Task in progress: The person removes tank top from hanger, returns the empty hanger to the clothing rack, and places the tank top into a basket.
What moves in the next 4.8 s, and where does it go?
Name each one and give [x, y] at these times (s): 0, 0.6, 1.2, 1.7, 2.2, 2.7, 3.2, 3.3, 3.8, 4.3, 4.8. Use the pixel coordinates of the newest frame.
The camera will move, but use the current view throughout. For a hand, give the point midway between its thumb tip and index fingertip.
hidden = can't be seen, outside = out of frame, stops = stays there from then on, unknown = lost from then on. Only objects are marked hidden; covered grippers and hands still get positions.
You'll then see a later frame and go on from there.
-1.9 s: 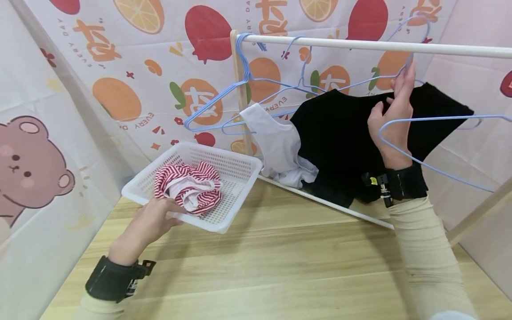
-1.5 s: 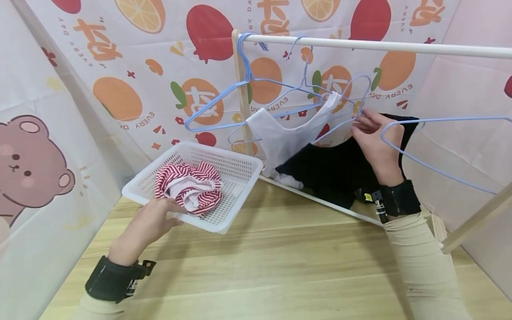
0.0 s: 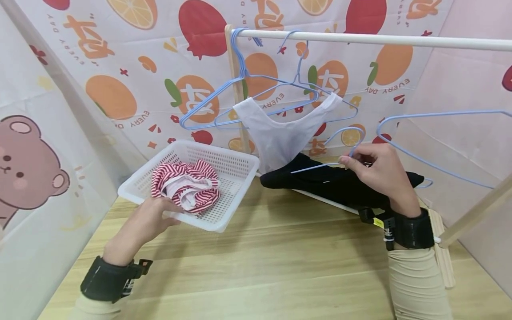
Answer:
black tank top: [336, 185] [328, 202] [336, 206] [334, 208] [332, 208] [331, 206] [331, 203] [331, 203] [328, 200] stops
blue wire hanger: [344, 176] [340, 186] [344, 189] [340, 191] [336, 192] [337, 190] [341, 187] [342, 186] [346, 183] [351, 181] [353, 178]
left hand: [165, 219] [165, 219] [179, 212] [251, 205] [261, 208] [259, 207] [255, 207] [253, 206] [248, 204] [245, 199] [243, 196]
right hand: [333, 165] [328, 175] [326, 176] [321, 176] [317, 175] [322, 170] [329, 164] [330, 163] [335, 160] [341, 158] [342, 154]

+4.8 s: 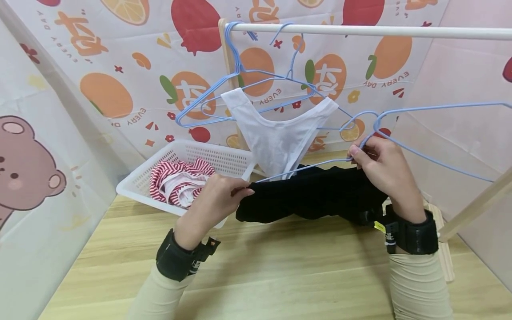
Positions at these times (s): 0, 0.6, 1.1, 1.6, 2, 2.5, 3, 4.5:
black tank top: [322, 196] [316, 199] [315, 205] [317, 210] [315, 212] [313, 212] [311, 214] [318, 213]
blue wire hanger: [349, 174] [330, 170] [317, 173] [312, 171] [312, 163] [311, 168] [320, 166] [339, 164]
left hand: [239, 193] [247, 193] [256, 198] [263, 206] [262, 207] [263, 212] [258, 211] [199, 206]
right hand: [338, 150] [325, 146] [312, 155] [316, 157] [320, 156] [307, 153] [313, 144] [333, 135]

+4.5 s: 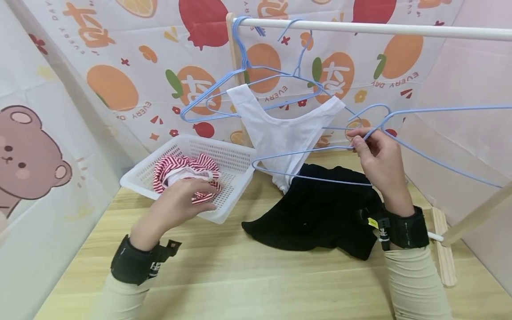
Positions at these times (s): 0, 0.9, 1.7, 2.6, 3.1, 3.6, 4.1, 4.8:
blue wire hanger: [344, 164] [350, 163] [362, 147] [381, 121] [391, 108] [388, 107] [384, 116] [394, 124]
left hand: [202, 202] [158, 200] [155, 205] stops
right hand: [340, 135] [346, 132] [355, 112] [381, 78] [394, 57] [391, 56] [387, 68] [403, 111]

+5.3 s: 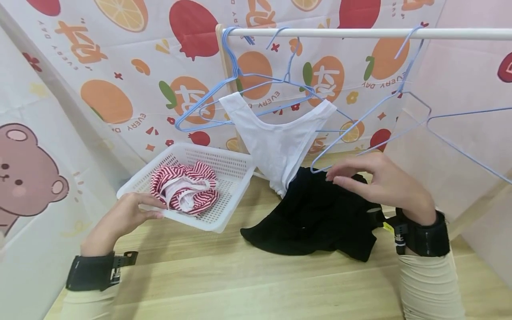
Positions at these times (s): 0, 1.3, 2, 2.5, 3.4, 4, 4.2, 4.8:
black tank top: [318, 216] [318, 216] [314, 215] [314, 215] [309, 218] stops
right hand: [321, 179] [309, 198] [312, 202] [318, 192] [296, 214] [305, 215] [303, 218] [309, 208]

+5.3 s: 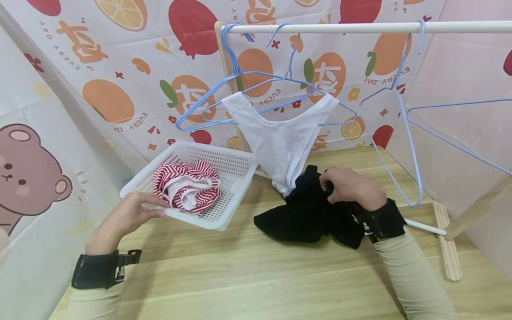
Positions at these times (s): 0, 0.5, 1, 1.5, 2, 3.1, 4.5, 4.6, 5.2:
black tank top: [314, 210] [319, 206] [321, 203] [319, 204] [311, 208] [290, 201] [259, 178] [258, 177] [243, 171]
right hand: [317, 196] [321, 189] [320, 185] [316, 186] [306, 191] [288, 185] [259, 158] [258, 156] [242, 148]

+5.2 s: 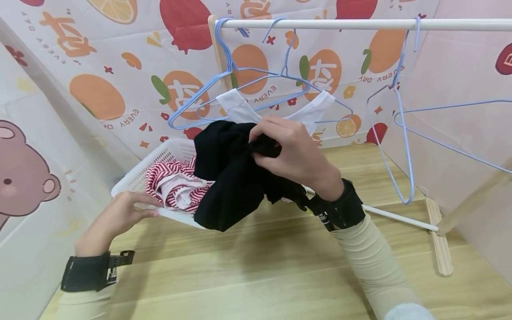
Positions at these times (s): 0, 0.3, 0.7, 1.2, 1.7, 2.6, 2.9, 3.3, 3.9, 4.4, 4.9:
black tank top: [238, 172] [229, 165] [211, 154] [212, 149] [210, 147] [183, 139] [172, 140] [154, 138] [145, 128] [149, 127] [145, 125]
left hand: [146, 212] [146, 211] [144, 212] [145, 212] [144, 212] [139, 212] [138, 208] [136, 205] [142, 210] stops
right hand: [237, 148] [227, 140] [214, 124] [213, 116] [213, 115] [188, 105] [175, 102] [154, 96] [143, 85] [143, 86] [138, 83]

